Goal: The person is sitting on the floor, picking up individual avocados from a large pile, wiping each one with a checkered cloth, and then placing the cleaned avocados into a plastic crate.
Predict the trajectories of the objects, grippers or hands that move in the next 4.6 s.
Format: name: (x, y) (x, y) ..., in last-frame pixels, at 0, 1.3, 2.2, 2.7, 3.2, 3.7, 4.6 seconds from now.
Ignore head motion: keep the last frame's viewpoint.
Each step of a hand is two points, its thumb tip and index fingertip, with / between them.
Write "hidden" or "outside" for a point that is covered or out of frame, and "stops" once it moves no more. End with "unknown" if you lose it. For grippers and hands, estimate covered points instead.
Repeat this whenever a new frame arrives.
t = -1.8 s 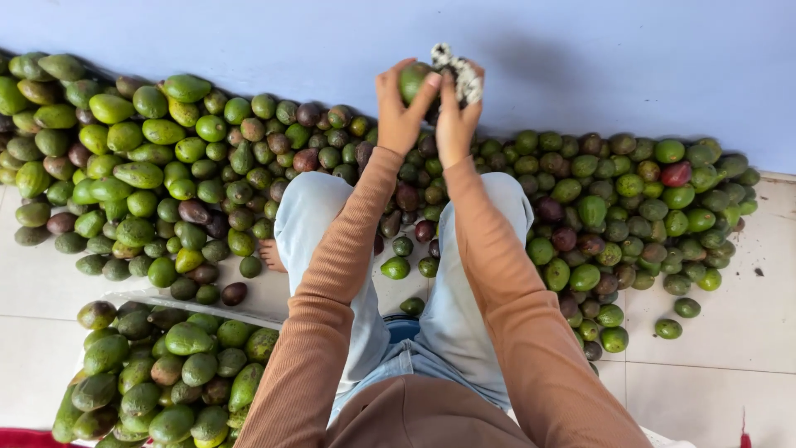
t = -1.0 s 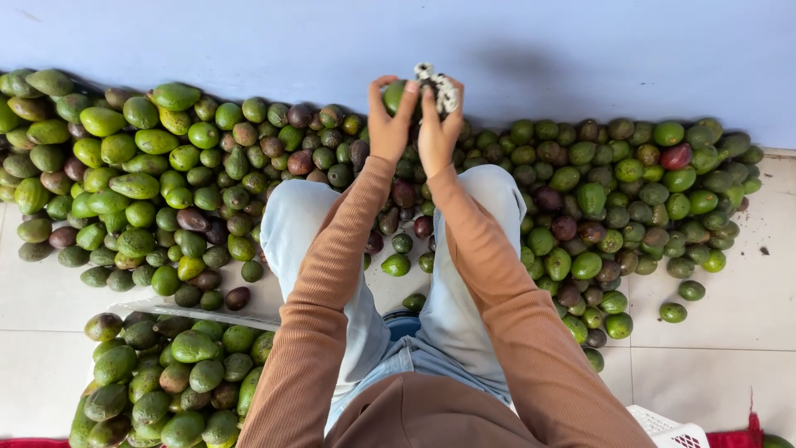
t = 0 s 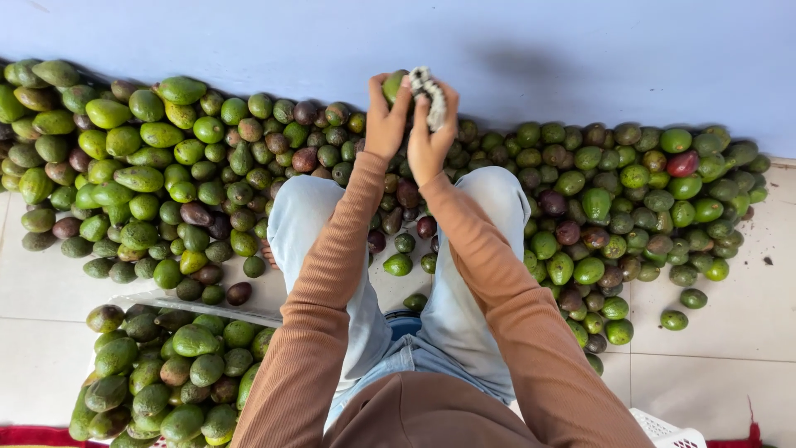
black-and-white checkered cloth: (429, 96) (466, 79) (443, 90) (435, 103) (444, 96) (460, 93) (463, 94)
round green avocado: (397, 87) (425, 102) (408, 91) (404, 97) (411, 107) (425, 108) (422, 108)
left hand: (408, 84)/(399, 81) (426, 94)/(419, 90) (423, 89)/(390, 72) (412, 90)/(410, 84) (410, 99)/(410, 90) (433, 109)/(427, 95) (434, 108)/(424, 91)
right hand: (423, 97)/(430, 84) (456, 80)/(465, 71) (437, 91)/(442, 82) (432, 106)/(436, 90) (437, 97)/(443, 88) (453, 93)/(461, 85) (455, 94)/(462, 86)

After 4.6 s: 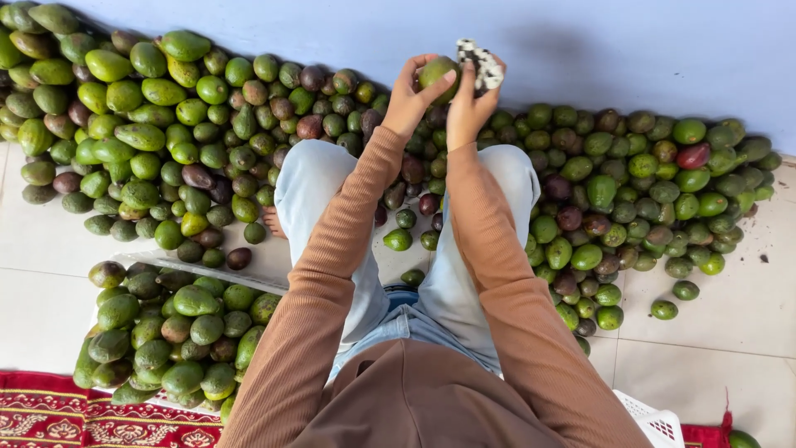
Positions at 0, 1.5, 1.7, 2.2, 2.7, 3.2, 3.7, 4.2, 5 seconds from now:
black-and-white checkered cloth: (481, 66) (449, 73) (474, 63) (446, 89) (456, 95) (512, 94) (494, 98) (507, 88) (515, 74)
round green avocado: (438, 78) (408, 58) (430, 80) (239, 320) hidden hidden hidden hidden hidden
pear-shaped green avocado: hidden hidden hidden hidden hidden hidden (261, 218) (403, 66) (472, 72)
left hand: (450, 78)/(441, 60) (425, 50)/(407, 44) (450, 80)/(433, 58) (254, 313)/(232, 313) (227, 248)/(205, 246) (226, 196)/(191, 192) (260, 207)/(263, 219) (409, 59)/(426, 50) (493, 73)/(473, 49)
right hand: (474, 65)/(481, 57) (439, 71)/(444, 65) (456, 60)/(464, 59) (454, 74)/(450, 81) (465, 80)/(450, 75) (520, 78)/(514, 69) (505, 83)/(498, 74) (546, 81)/(499, 63) (494, 70)/(509, 65)

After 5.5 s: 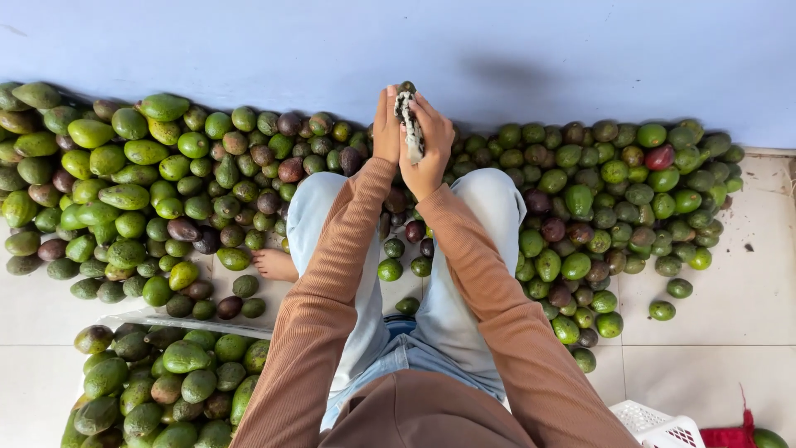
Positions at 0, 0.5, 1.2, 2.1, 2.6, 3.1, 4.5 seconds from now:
black-and-white checkered cloth: (409, 124) (423, 113) (430, 115) (416, 112) (447, 106) (445, 107) (428, 115)
pear-shaped green avocado: (403, 102) (402, 109) (405, 119) (396, 107) (413, 112) (408, 110) (409, 119)
left hand: (395, 88)/(407, 86) (402, 91)/(408, 97) (404, 93)/(410, 93) (384, 88)/(395, 104) (425, 108)/(417, 106) (426, 107)/(412, 93) (401, 95)/(408, 107)
right hand: (402, 122)/(410, 102) (420, 112)/(427, 93) (421, 113)/(428, 96) (412, 111)/(413, 95) (432, 104)/(442, 93) (430, 105)/(438, 94) (422, 114)/(427, 96)

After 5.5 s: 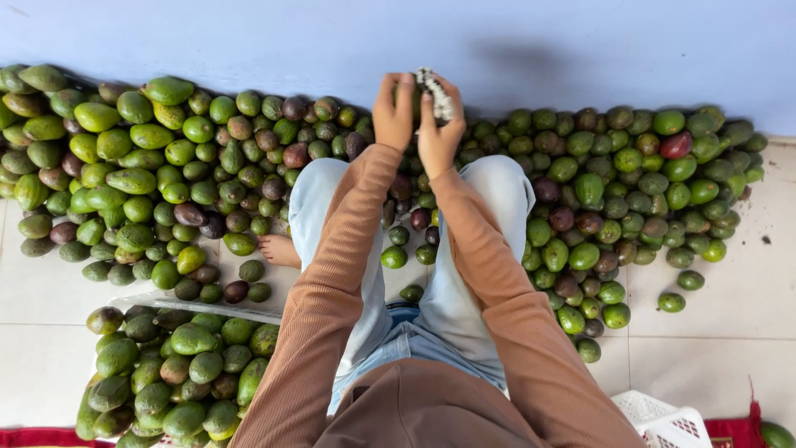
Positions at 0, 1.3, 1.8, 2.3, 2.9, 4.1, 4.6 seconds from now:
black-and-white checkered cloth: (435, 95) (443, 101) (450, 98) (424, 95) (431, 98) (492, 160) (506, 163)
pear-shaped green avocado: (412, 100) (417, 100) (409, 84) (395, 80) (409, 104) hidden hidden
small dark green avocado: (412, 294) (412, 294) (412, 294) (412, 294) (412, 294) (412, 294) (427, 263)
left hand: (407, 80)/(412, 86) (412, 71)/(398, 75) (424, 82)/(410, 65) (407, 79)/(396, 69) (409, 94)/(408, 91) (428, 293)/(433, 272) (434, 286)/(426, 269)
right hand: (428, 94)/(430, 80) (439, 97)/(439, 82) (435, 95)/(442, 83) (419, 98)/(421, 79) (428, 97)/(435, 79) (495, 144)/(492, 143) (511, 147)/(507, 149)

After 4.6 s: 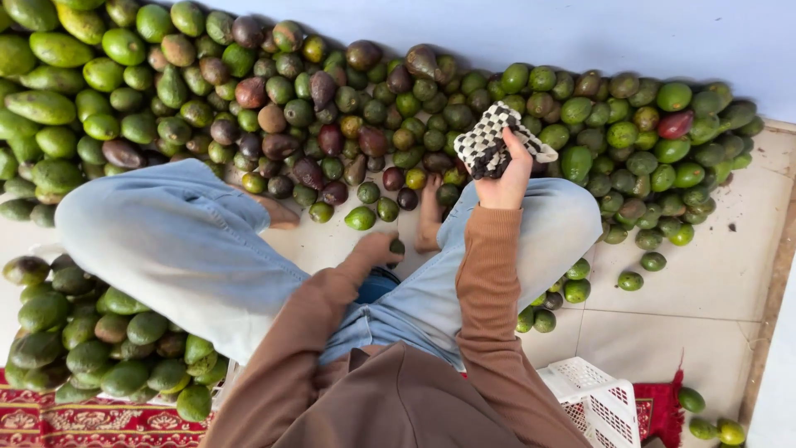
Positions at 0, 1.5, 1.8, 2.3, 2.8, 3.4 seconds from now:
black-and-white checkered cloth: (496, 142) (436, 167) (390, 193) (398, 188) (382, 201) (382, 190)
small dark green avocado: (396, 249) (388, 211) (323, 159) (278, 123) (258, 107) hidden
left hand: (405, 258)/(398, 238) (409, 184)/(409, 154) (341, 175)/(366, 178) (414, 210)/(400, 179) (308, 117)/(302, 115) (299, 88)/(299, 87)
right hand: (505, 126)/(501, 124) (453, 148)/(435, 145) (416, 177)/(413, 185) (378, 156)/(415, 172) (376, 189)/(379, 196) (375, 185)/(377, 181)

